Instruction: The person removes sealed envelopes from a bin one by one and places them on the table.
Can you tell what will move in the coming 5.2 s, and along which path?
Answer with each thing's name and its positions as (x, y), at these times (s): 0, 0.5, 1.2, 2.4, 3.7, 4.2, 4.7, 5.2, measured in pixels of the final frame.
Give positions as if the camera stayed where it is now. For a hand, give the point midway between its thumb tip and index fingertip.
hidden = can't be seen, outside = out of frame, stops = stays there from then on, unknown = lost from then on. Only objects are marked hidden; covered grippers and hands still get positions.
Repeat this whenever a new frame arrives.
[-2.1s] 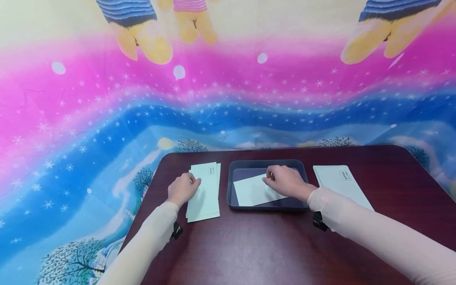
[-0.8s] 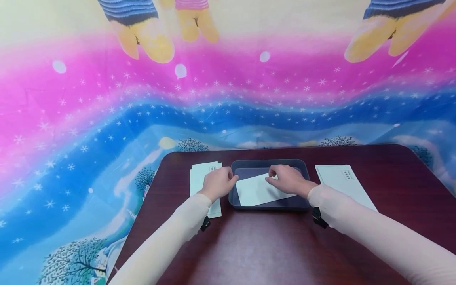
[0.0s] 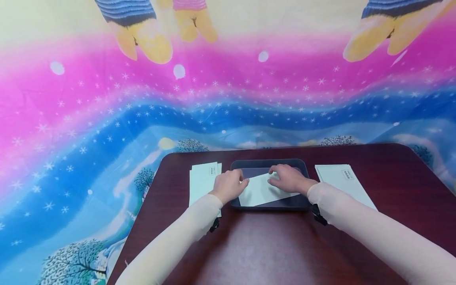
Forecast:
pale green envelope: (267, 188) (268, 187) (270, 188) (272, 186) (278, 177) (284, 173) (290, 169) (296, 169)
right hand: (271, 177) (275, 181) (275, 182) (277, 175) (287, 164) (296, 160) (304, 158) (310, 157)

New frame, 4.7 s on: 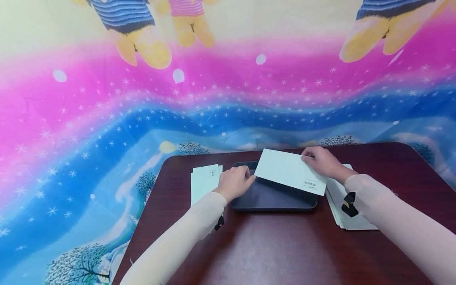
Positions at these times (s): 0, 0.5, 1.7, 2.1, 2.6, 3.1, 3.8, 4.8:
pale green envelope: (291, 170) (296, 169) (310, 169) (315, 170) (320, 171) (331, 171) (343, 176) (350, 185)
left hand: (254, 179) (256, 179) (264, 182) (267, 183) (270, 185) (273, 185) (277, 185) (282, 188)
right hand: (304, 158) (310, 157) (327, 158) (331, 159) (337, 160) (350, 161) (366, 170) unknown

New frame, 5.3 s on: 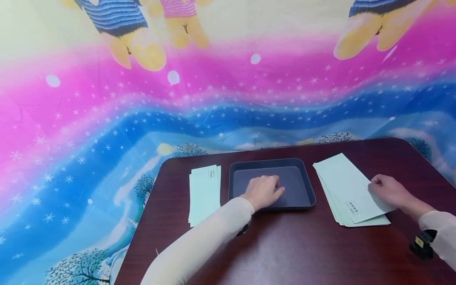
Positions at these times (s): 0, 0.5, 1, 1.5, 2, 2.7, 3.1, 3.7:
left hand: (284, 188) (288, 190) (291, 192) (292, 193) (294, 195) (297, 197) stops

